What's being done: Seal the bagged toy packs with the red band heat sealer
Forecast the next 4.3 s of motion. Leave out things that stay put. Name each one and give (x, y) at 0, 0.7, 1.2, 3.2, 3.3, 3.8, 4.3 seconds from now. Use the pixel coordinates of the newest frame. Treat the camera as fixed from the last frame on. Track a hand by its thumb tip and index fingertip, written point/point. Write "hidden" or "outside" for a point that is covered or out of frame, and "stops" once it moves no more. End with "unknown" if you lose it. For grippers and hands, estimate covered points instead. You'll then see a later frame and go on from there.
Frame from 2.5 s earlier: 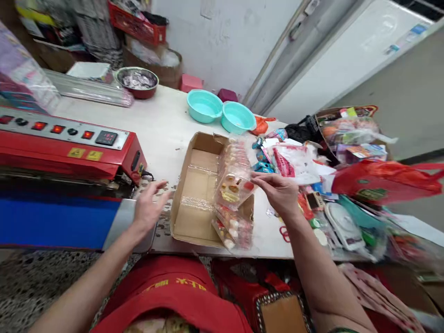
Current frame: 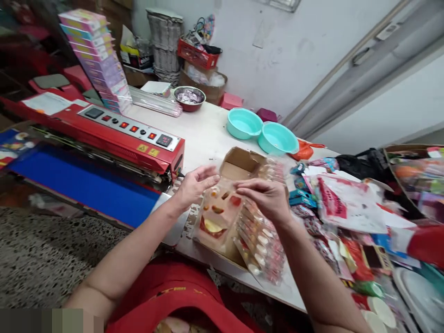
bagged fries toy pack: (218, 215) (145, 213) (108, 179) hidden hidden hidden hidden
bagged fries toy pack: hidden hidden hidden (268, 178) (269, 176) (196, 211) (176, 222)
left hand: (219, 181)/(215, 169) (149, 184)/(146, 183) unknown
right hand: (240, 190)/(240, 188) (166, 178)/(175, 179) (286, 184)/(294, 181) (281, 177)/(288, 179) (282, 173)/(287, 177) (225, 185)/(227, 187) (195, 197)/(202, 188)

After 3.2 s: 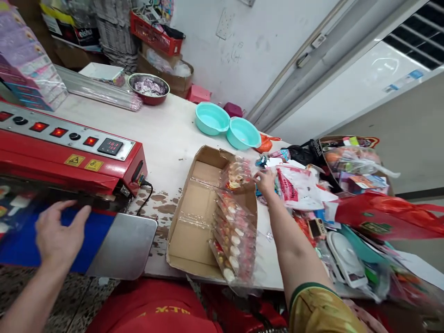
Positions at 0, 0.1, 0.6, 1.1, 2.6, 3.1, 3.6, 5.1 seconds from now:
bagged fries toy pack: (237, 176) (237, 176) (158, 234) (134, 251) (79, 239) (9, 205) (9, 205) hidden
bagged fries toy pack: hidden hidden hidden hidden (220, 174) (235, 174) (157, 235) hidden
left hand: (93, 207)/(84, 204) (116, 209)/(110, 205) (166, 220)/(166, 205) (141, 234)/(140, 222) (70, 207)/(61, 206) unknown
right hand: (247, 175)/(254, 176) (248, 172)/(253, 175) (189, 200)/(194, 199) (157, 216)/(166, 203) (140, 187)/(146, 188) (250, 171)/(252, 169) (206, 190)/(206, 189) (250, 166)/(251, 165)

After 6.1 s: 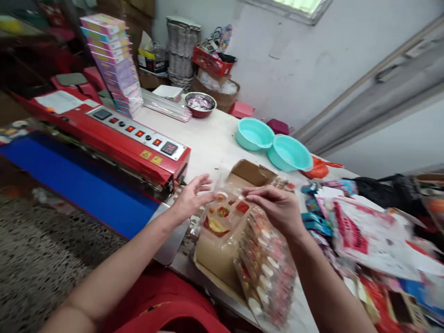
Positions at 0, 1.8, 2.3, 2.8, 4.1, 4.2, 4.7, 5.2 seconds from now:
bagged fries toy pack: (223, 216) hidden (11, 147) (11, 147) hidden hidden hidden hidden
bagged fries toy pack: hidden (283, 184) (204, 223) (164, 236) (164, 241) (163, 241) (158, 241) (158, 237)
left hand: (214, 194)/(209, 180) (162, 203)/(161, 200) (211, 201)/(211, 191) (180, 211)/(182, 203) (175, 215)/(174, 210) (175, 217)/(173, 211) (170, 215)/(165, 212) (167, 192)/(165, 196)
right hand: (251, 196)/(251, 196) (290, 180)/(295, 183) (237, 195)/(240, 199) (185, 212)/(188, 202) (178, 214)/(178, 207) (177, 213)/(177, 208) (179, 217)/(185, 214) (176, 204)/(181, 205)

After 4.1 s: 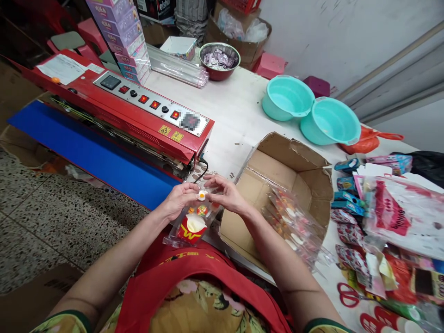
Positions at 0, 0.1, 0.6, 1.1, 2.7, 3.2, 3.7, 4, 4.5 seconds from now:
bagged fries toy pack: hidden hidden hidden hidden hidden hidden (305, 229) (321, 237) (273, 231)
stack of bagged toy packs: (295, 227) (295, 227) (295, 227) (295, 227) (309, 244) (303, 210) (296, 191) (294, 184) (294, 184)
left hand: (203, 196)/(200, 190) (203, 198)/(199, 191) (198, 196)/(191, 192) (191, 172)/(189, 176) (318, 198)/(319, 195) unknown
right hand: (206, 195)/(205, 188) (204, 194)/(204, 188) (206, 198)/(212, 194) (203, 185)/(207, 185) (278, 283)/(333, 315) (296, 220)/(335, 233) (285, 212)/(306, 214) (309, 222)/(323, 205) (289, 205)/(284, 209)

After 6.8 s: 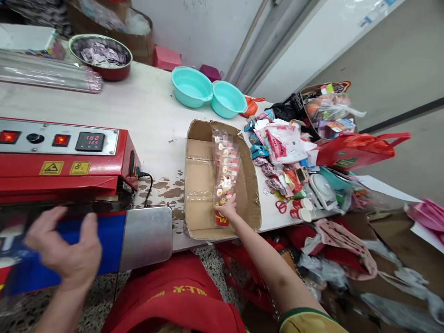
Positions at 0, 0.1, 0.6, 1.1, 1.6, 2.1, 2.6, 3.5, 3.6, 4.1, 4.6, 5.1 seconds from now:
bagged fries toy pack: (223, 209) (226, 204) (183, 222) (122, 261) (89, 257) (25, 244) hidden hidden hidden hidden hidden hidden
bagged fries toy pack: hidden hidden hidden (212, 188) (212, 188) (229, 183) (211, 194) (139, 252) (139, 245) (125, 249) (130, 243) (137, 231)
left hand: (98, 218)/(63, 208) (139, 215)/(122, 203) (185, 214)/(184, 195) (126, 202)/(128, 206) (96, 214)/(88, 211) (121, 210)/(95, 203) (208, 192)/(202, 179) (151, 230)/(149, 208) (148, 227)/(144, 210) (91, 277)/(89, 275) (62, 296)/(61, 299) outside
right hand: (216, 207)/(238, 194) (217, 203)/(240, 190) (197, 196)/(208, 164) (141, 210)/(147, 206) (128, 190)/(141, 184) (221, 181)/(244, 174) unknown

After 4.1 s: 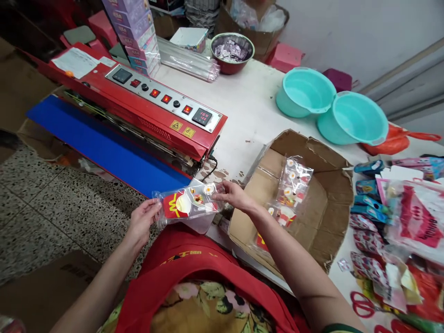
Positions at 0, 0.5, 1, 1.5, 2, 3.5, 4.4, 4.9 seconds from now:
bagged fries toy pack: (186, 203) (188, 201) (193, 196) (187, 199) (193, 197) (183, 213) (171, 195) (132, 165)
left hand: (163, 204)/(159, 202) (146, 203)/(144, 204) (123, 205)/(120, 205) (184, 213)/(181, 197) (182, 212)/(180, 198) (210, 183)/(210, 177) (174, 164)/(168, 162) unknown
right hand: (212, 198)/(215, 191) (213, 197)/(217, 188) (216, 192)/(221, 184) (190, 195)/(188, 192) (224, 191)/(222, 190) (210, 194)/(211, 196) (212, 164)/(219, 161) (267, 223)/(297, 219)

